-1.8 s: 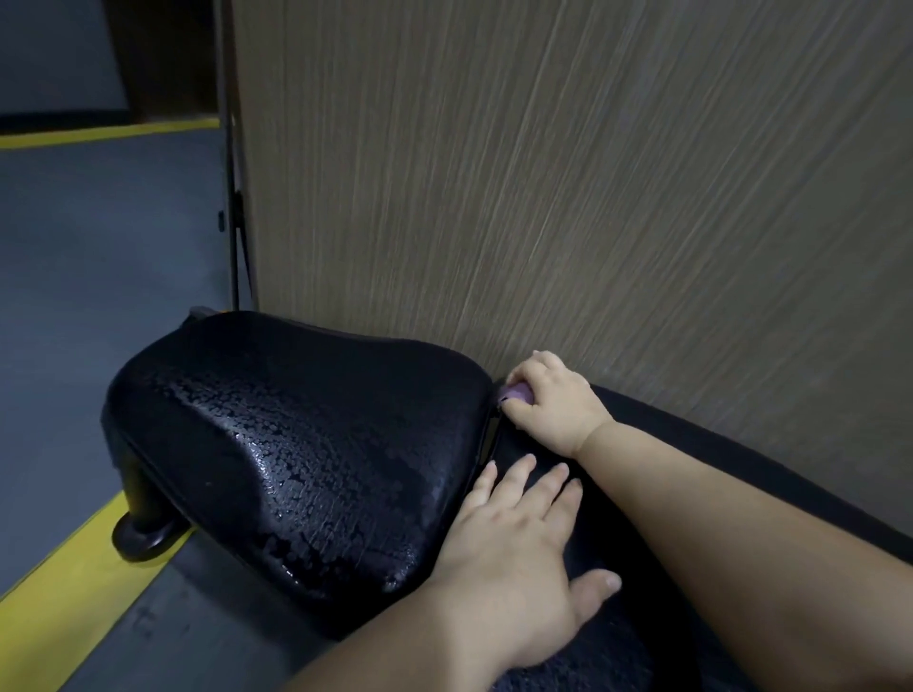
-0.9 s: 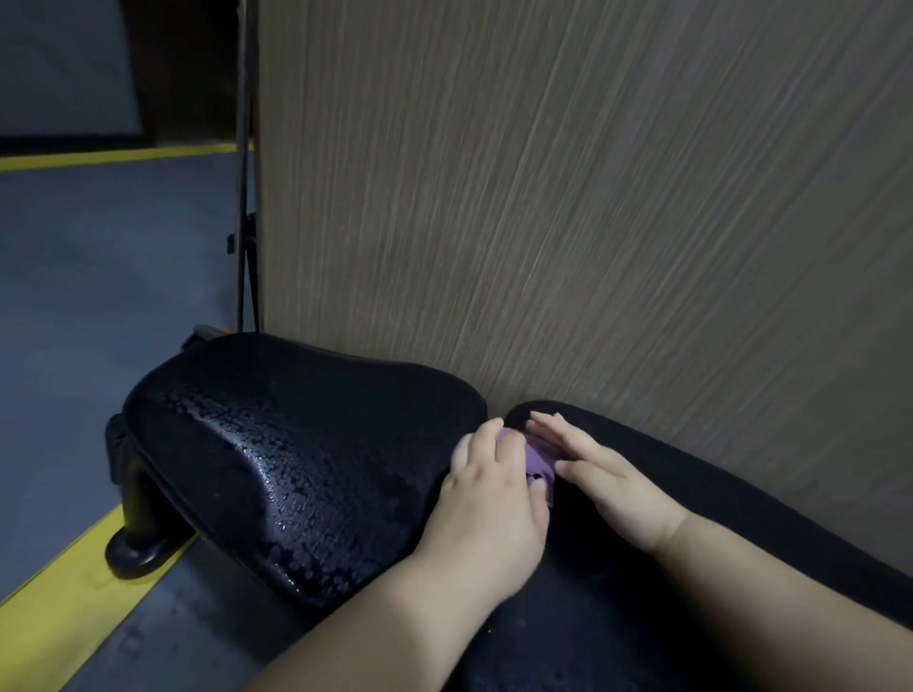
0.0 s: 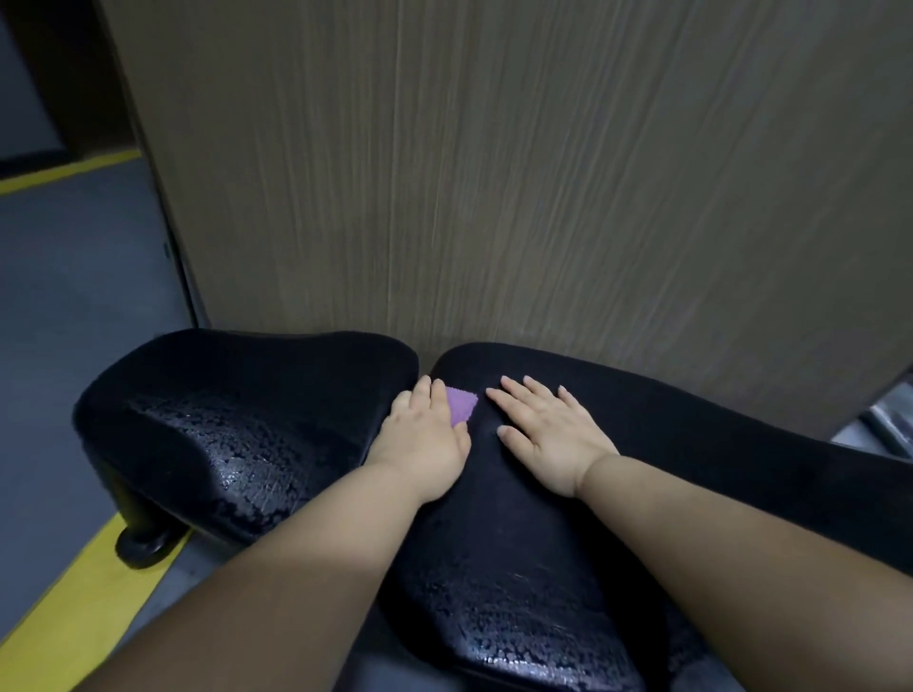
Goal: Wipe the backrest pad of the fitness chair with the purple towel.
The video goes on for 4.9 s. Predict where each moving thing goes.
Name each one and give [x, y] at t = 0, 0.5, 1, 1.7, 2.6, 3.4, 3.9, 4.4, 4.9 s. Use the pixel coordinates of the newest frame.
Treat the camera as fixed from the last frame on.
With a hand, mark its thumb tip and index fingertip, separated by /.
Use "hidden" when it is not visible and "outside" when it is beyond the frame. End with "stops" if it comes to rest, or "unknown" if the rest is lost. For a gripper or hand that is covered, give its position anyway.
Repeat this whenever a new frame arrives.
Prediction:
purple towel: [458, 405] [446, 455] [427, 539] [408, 550] [416, 591] [454, 610] [525, 668] [459, 662] outside
left hand: [460, 415]/[435, 372] [441, 467]/[421, 414] [427, 565]/[388, 496] [398, 529]/[365, 537] [413, 579]/[387, 594] [473, 593]/[428, 631] [459, 581]/[552, 605] [422, 586]/outside [581, 616]/[550, 532]
right hand: [502, 424]/[490, 385] [504, 423]/[494, 386] [524, 519]/[520, 459] [527, 542]/[521, 476] [526, 539]/[521, 475] [527, 534]/[520, 472] [539, 601]/[514, 545] outside/[473, 613] outside/[644, 627]

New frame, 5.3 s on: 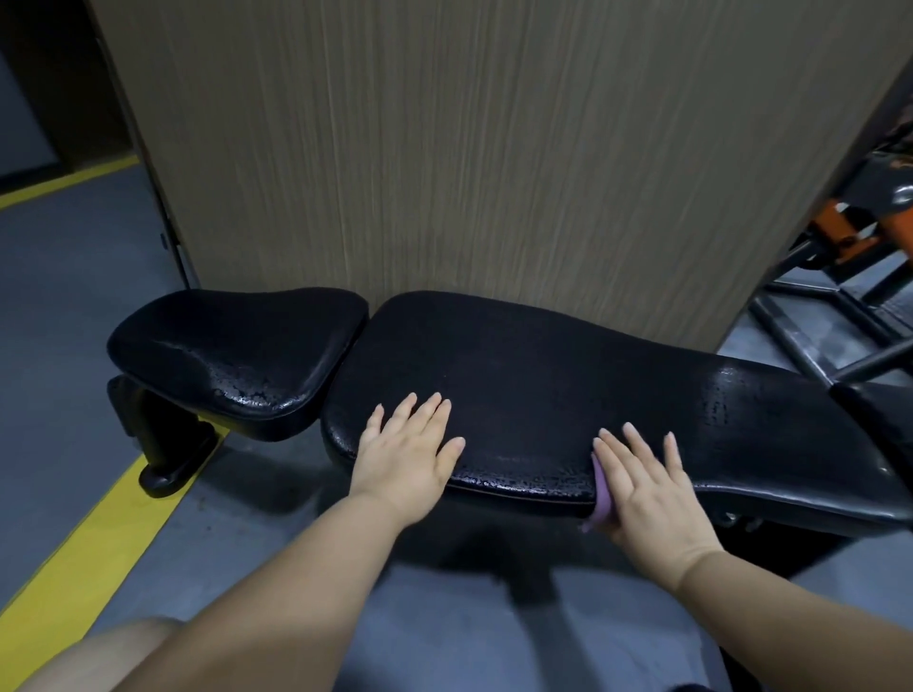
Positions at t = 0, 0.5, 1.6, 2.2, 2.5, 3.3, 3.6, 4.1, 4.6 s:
purple towel: [601, 495] [516, 498] [543, 496] [719, 485] [615, 490] [850, 505] [744, 484] [810, 484] [856, 474]
left hand: [458, 432]/[444, 394] [455, 432]/[449, 392] [458, 431]/[447, 392] [547, 456]/[524, 405] [570, 457]/[553, 408] [602, 450]/[580, 403] stops
right hand: [593, 554]/[605, 459] [527, 545]/[515, 440] [543, 524]/[526, 431] [695, 514]/[710, 416] [604, 510]/[599, 415] [813, 539]/[851, 435] [714, 524]/[742, 412] [765, 514]/[815, 422] [807, 448]/outside

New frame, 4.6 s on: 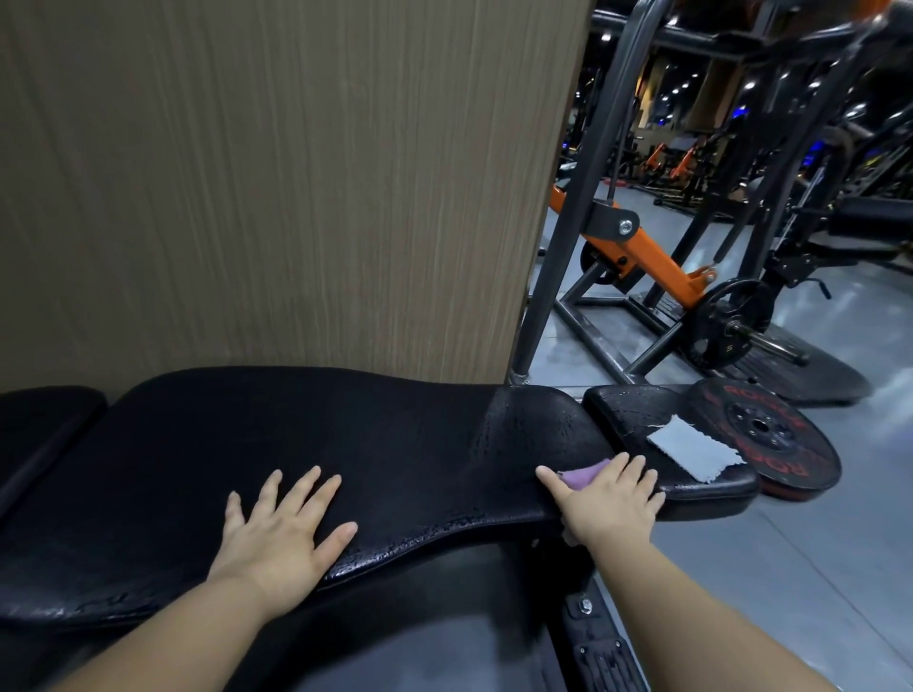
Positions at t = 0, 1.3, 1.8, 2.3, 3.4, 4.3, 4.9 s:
purple towel: [582, 477] [536, 386] [535, 389] [572, 472] [485, 382] [504, 457] [470, 475]
left hand: [351, 518]/[335, 467] [385, 473]/[372, 424] stops
right hand: [540, 464]/[628, 453] [503, 384]/[566, 384] [512, 385]/[553, 392] [543, 468]/[600, 447] [457, 379]/[504, 379] [497, 448]/[525, 443] [482, 487]/[466, 483]

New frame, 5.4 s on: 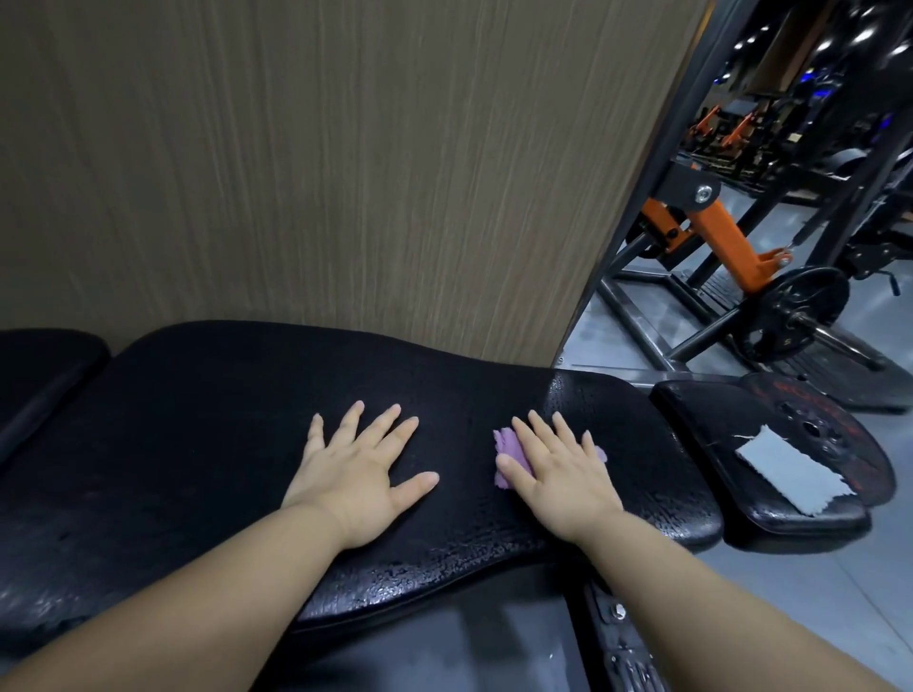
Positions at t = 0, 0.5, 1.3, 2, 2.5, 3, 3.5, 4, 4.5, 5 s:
purple towel: [514, 455] [488, 369] [502, 466] [455, 459] [440, 363] [442, 371] [439, 530] [414, 474] [400, 385] [404, 348]
left hand: [435, 468]/[415, 408] [433, 468]/[414, 407] [434, 468]/[415, 410] [434, 467]/[414, 409] [433, 467]/[414, 408] [433, 467]/[413, 409] [398, 481]/[384, 425] [367, 488]/[354, 428] [365, 493]/[359, 423] [373, 488]/[366, 416]
right hand: [500, 454]/[515, 415] [472, 372]/[489, 349] [487, 474]/[492, 423] [438, 465]/[446, 413] [429, 365]/[442, 339] [432, 373]/[444, 346] [431, 551]/[432, 470] [389, 484]/[406, 428] [388, 389]/[400, 356] [391, 347]/[407, 326]

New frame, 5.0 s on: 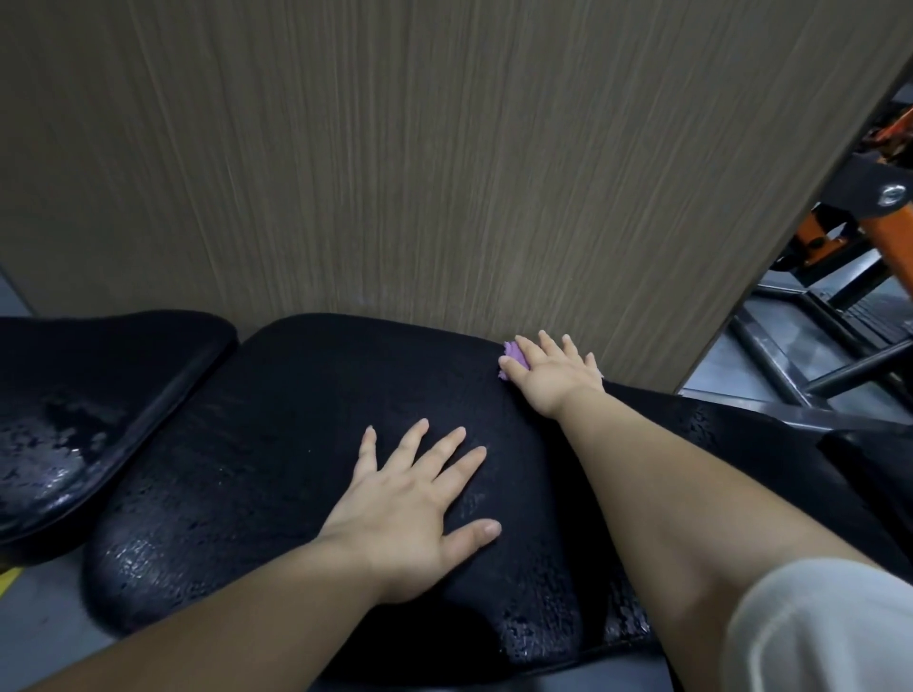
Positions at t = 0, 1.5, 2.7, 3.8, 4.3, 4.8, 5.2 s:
purple towel: [516, 358] [457, 453] [442, 401] [391, 396] [408, 329] [359, 420] [271, 575]
left hand: [499, 526]/[483, 435] [395, 525]/[403, 436] [394, 501]/[400, 435] [268, 534]/[319, 448] [303, 528]/[317, 481] [244, 543]/[299, 449] [111, 572]/[240, 457]
right hand: [505, 357]/[521, 334] [445, 458]/[454, 407] [434, 406]/[446, 365] [379, 402]/[396, 362] [398, 328]/[417, 309] [342, 427]/[363, 381] [226, 594]/[283, 513]

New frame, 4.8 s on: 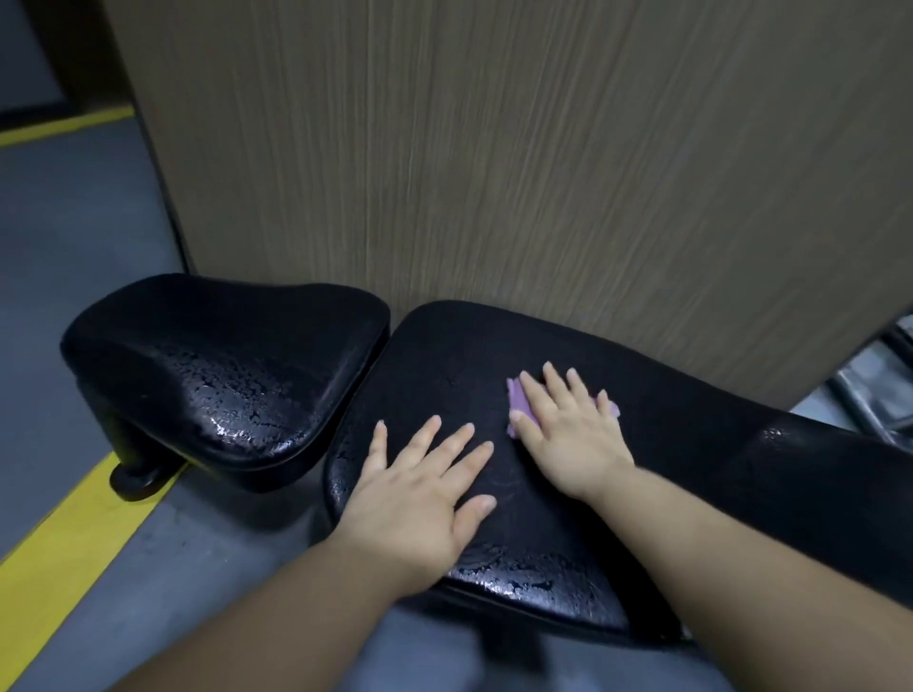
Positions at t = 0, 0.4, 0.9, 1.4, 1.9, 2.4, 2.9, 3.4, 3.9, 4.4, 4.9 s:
purple towel: [524, 404] [487, 528] [479, 379] [490, 314] [466, 350] [413, 503] [416, 373] [432, 305] [382, 362] [353, 423] [386, 506]
left hand: [488, 497]/[493, 423] [425, 504]/[444, 424] [429, 467]/[439, 408] [434, 465]/[433, 434] [431, 461]/[435, 409] [378, 487]/[393, 407] [390, 451]/[389, 404] [395, 447]/[392, 421] [384, 479]/[370, 432] [264, 550]/[306, 439] [356, 478]/[353, 433]
right hand: [514, 409]/[523, 369] [471, 537]/[476, 478] [470, 382]/[484, 347] [483, 312]/[495, 305] [459, 356]/[471, 326] [393, 518]/[413, 442] [407, 376]/[419, 339] [423, 305]/[439, 289] [366, 367]/[385, 334] [333, 438]/[351, 386] [350, 532]/[362, 453]

